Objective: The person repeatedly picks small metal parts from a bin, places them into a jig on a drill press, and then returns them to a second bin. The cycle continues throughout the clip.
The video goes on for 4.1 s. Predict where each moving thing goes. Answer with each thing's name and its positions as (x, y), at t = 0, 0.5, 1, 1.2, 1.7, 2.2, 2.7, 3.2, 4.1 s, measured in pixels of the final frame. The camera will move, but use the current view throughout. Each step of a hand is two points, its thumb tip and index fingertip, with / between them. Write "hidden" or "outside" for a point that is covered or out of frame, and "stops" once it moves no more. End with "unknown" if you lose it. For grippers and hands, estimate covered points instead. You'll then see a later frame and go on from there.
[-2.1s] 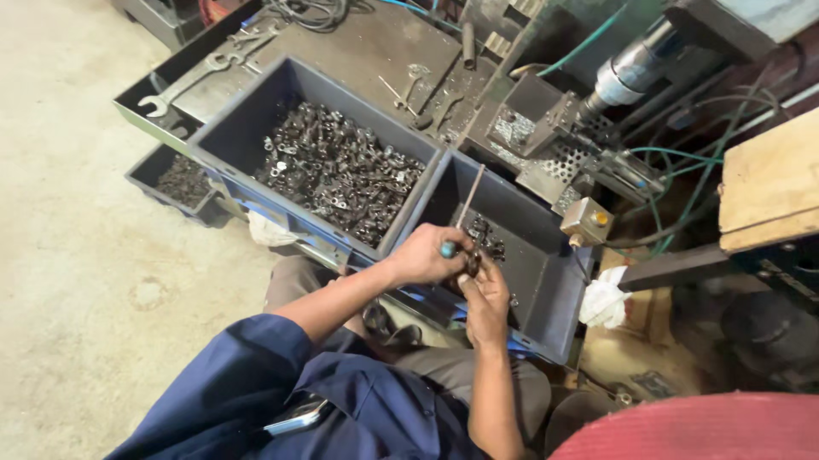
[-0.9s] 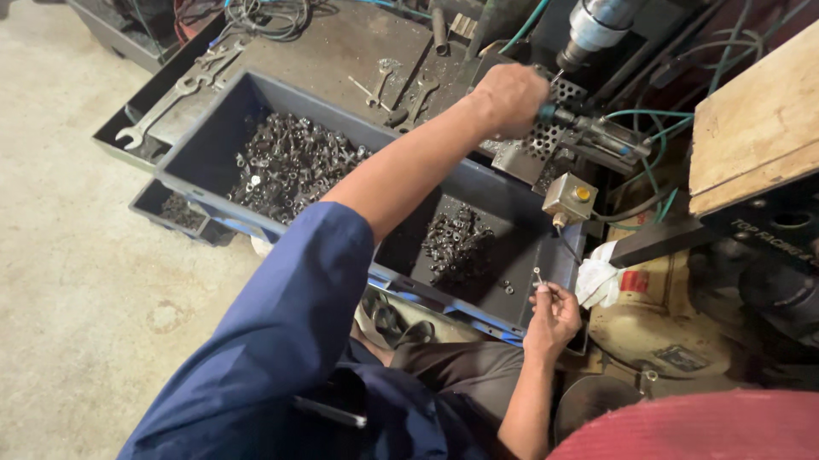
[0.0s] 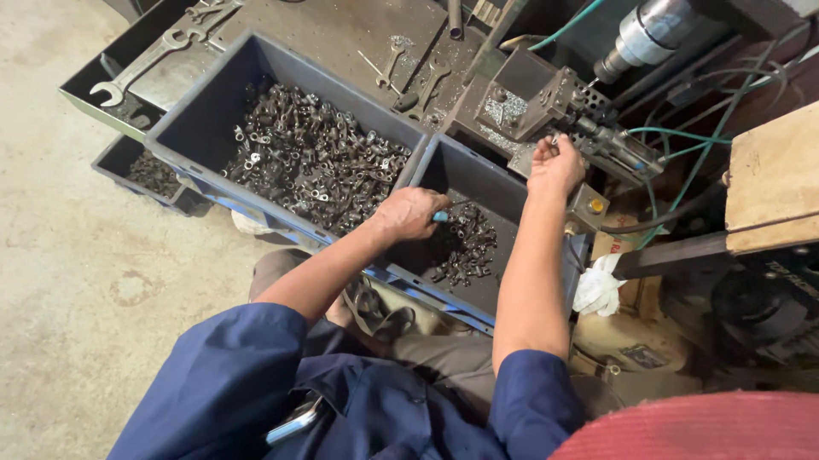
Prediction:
metal file with blue handle: (452, 207) (447, 205) (448, 206) (447, 205) (450, 203) (448, 186) (292, 115) (287, 114) (264, 113)
small metal lever parts: (554, 139) (554, 157) (556, 128) (552, 127) hidden hidden hidden hidden hidden
left hand: (433, 222)/(442, 209) (426, 223)/(435, 208) (426, 224)/(434, 210) (425, 223)/(433, 210) (425, 223)/(446, 204) (430, 210)/(444, 193) (300, 149)/(305, 131) (284, 144)/(280, 154) (265, 135)/(265, 143)
right hand: (567, 124)/(563, 125) (573, 152)/(577, 150) (575, 108)/(580, 109) (571, 113)/(573, 108) (580, 208)/(600, 195) (542, 263)/(581, 247) (521, 289)/(561, 278) (503, 290)/(526, 274) (521, 289)/(587, 299)

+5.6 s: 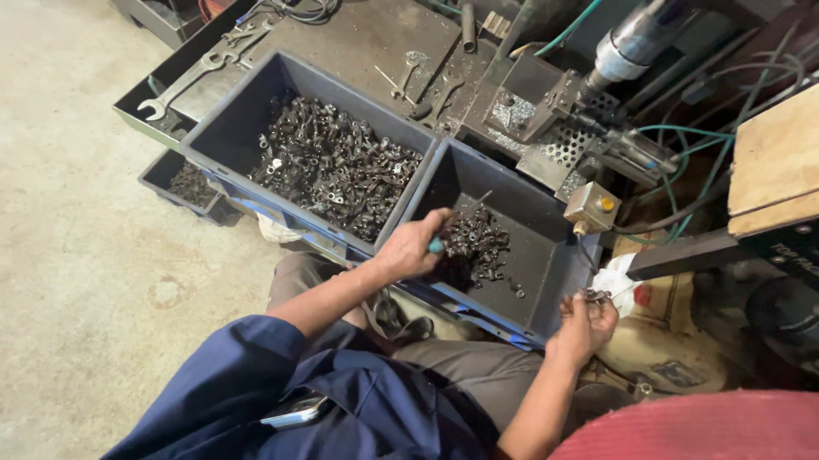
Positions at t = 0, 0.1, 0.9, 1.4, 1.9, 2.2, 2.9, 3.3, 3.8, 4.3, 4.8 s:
metal file with blue handle: (459, 220) (465, 206) (594, 124) (574, 113) (467, 210) (469, 202) (468, 201) (468, 197) (392, 162) (329, 149) (329, 150)
small metal lever parts: (592, 296) (590, 297) (575, 287) (576, 284) (563, 205) (576, 140) hidden hidden hidden hidden hidden
left hand: (439, 245)/(449, 212) (452, 231)/(459, 205) (571, 105)/(566, 105) (550, 122)/(545, 117) (444, 227)/(461, 210) (445, 221)/(465, 203) (446, 219)/(464, 200) (448, 216)/(464, 201) (378, 174)/(389, 163) (322, 180)/(318, 182) (317, 189)/(314, 189)
right hand: (579, 294)/(600, 293) (581, 297)/(600, 292) (573, 299)/(579, 295) (573, 297)/(580, 292) (567, 217)/(571, 206) (586, 134)/(590, 131) (589, 191)/(606, 179) (594, 210)/(634, 187) (576, 279)/(651, 295) (566, 299)/(637, 316) (564, 300)/(631, 310)

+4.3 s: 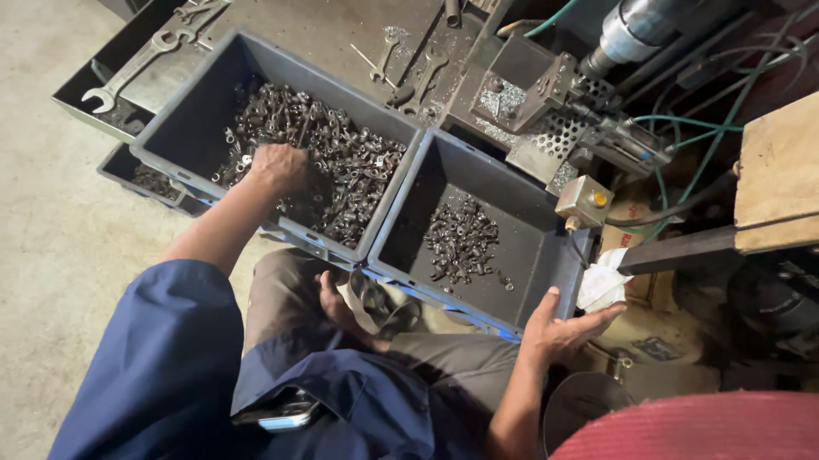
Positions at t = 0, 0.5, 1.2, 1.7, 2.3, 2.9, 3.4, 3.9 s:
metal file with blue handle: (303, 135) (303, 137) (300, 139) (299, 136) (344, 140) (438, 210) (538, 119) (567, 101)
small metal lever parts: hidden hidden hidden hidden (475, 251) (497, 263) (532, 278) (532, 273)
left hand: (297, 170)/(293, 172) (293, 180)/(289, 179) (293, 170)/(289, 175) (292, 173)/(289, 177) (374, 192)/(374, 181) (423, 254)/(436, 204) (525, 128)/(520, 110) (542, 106)/(546, 93)
right hand: (555, 290)/(626, 308) (553, 292)/(620, 303) (551, 288)/(613, 293) (552, 289)/(604, 287) (467, 259)/(481, 238) (493, 272)/(495, 262) (524, 283)/(536, 272) (529, 285)/(537, 280)

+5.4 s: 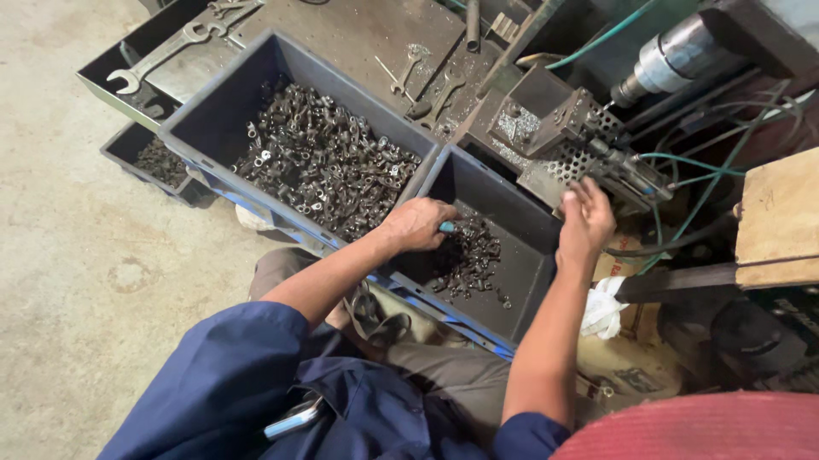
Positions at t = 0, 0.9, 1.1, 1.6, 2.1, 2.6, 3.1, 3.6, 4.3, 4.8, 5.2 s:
metal file with blue handle: (461, 218) (460, 194) (392, 172) (338, 157) (334, 158) (334, 156) (406, 176) (376, 157) (445, 249) (549, 147) (599, 148)
small metal lever parts: hidden hidden hidden hidden hidden hidden (430, 220) (475, 248) (573, 310) (565, 308) (561, 306)
left hand: (440, 233)/(452, 219) (451, 209)/(457, 197) (393, 183)/(402, 167) (326, 191)/(322, 189) (324, 182)/(319, 186) (320, 191)/(318, 185) (418, 226)/(417, 212) (410, 192)/(406, 187) (427, 264)/(448, 242) (531, 151)/(540, 142) (575, 131)/(573, 130)
right hand: (573, 192)/(590, 173) (545, 259)/(574, 238) (534, 292)/(536, 273) (501, 283)/(530, 258) (499, 293)/(511, 277) (485, 298)/(498, 285) (451, 267)/(443, 253) (481, 248)/(480, 243) (562, 310)/(572, 307) (559, 313)/(572, 313) (558, 316)/(566, 316)

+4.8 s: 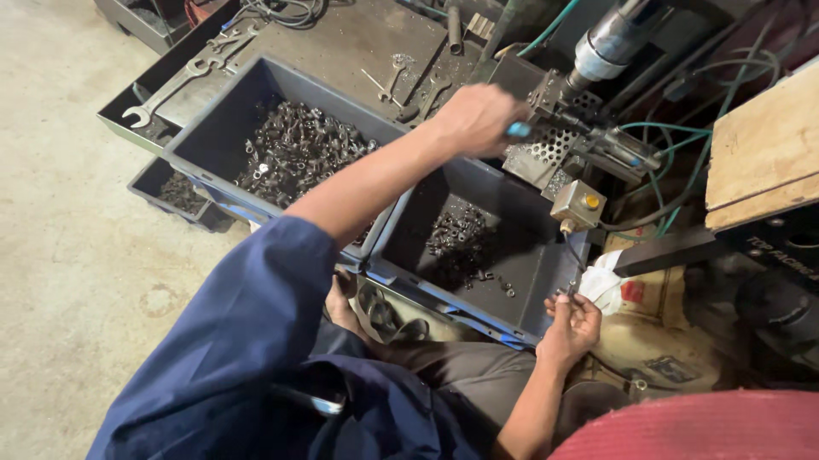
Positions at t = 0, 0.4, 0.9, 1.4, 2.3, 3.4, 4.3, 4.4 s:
metal file with blue handle: (522, 129) (575, 125) (488, 128) (451, 211) (451, 209) (373, 154) (377, 134) (380, 133)
small metal lever parts: (568, 293) (564, 291) (566, 286) (554, 161) hidden hidden hidden hidden
left hand: (505, 135)/(514, 125) (549, 111)/(547, 111) (494, 145)/(483, 147) (431, 227)/(445, 212) (433, 226)/(442, 211) (358, 195)/(355, 196) (361, 171)/(362, 168) (365, 170)/(365, 168)
right hand: (562, 298)/(576, 296) (561, 300)/(570, 300) (568, 300)/(574, 296) (564, 164)/(569, 159) (561, 159)/(583, 139) (530, 296)/(556, 283) stops

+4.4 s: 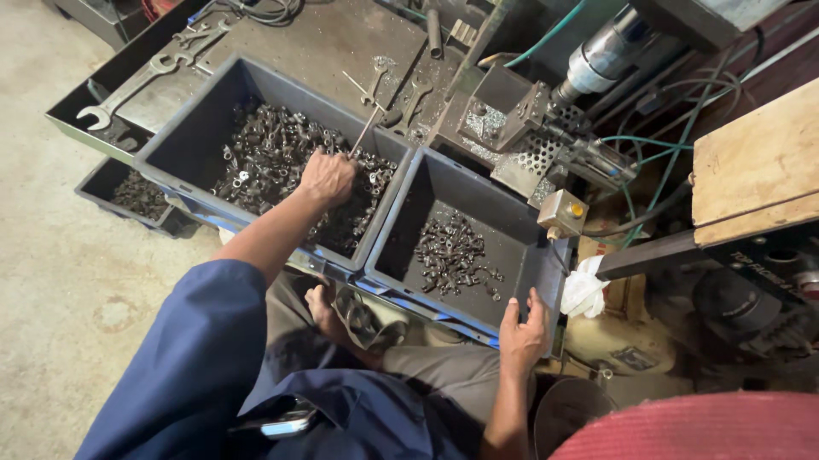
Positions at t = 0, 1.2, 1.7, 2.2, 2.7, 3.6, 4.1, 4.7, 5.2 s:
metal file with blue handle: (361, 138) (450, 215) (455, 230) (448, 213) (536, 131) (441, 210) (435, 220) (439, 218) (427, 186)
small metal lever parts: hidden (447, 273) (448, 284) (552, 289) (539, 291) (537, 256) (541, 143) hidden hidden
left hand: (345, 175)/(345, 173) (445, 273)/(446, 262) (443, 285)/(450, 268) (425, 243)/(442, 213) (516, 117)/(509, 118) (417, 220)/(428, 211) (418, 237)/(426, 222) (418, 235)/(427, 219) (423, 201)/(431, 185)
right hand: (514, 302)/(534, 291) (437, 284)/(438, 264) (444, 293)/(441, 279) (545, 293)/(557, 284) (534, 297)/(548, 289) (547, 270)/(548, 260) (552, 134)/(555, 133) (538, 145)/(548, 133) (558, 210)/(576, 192)

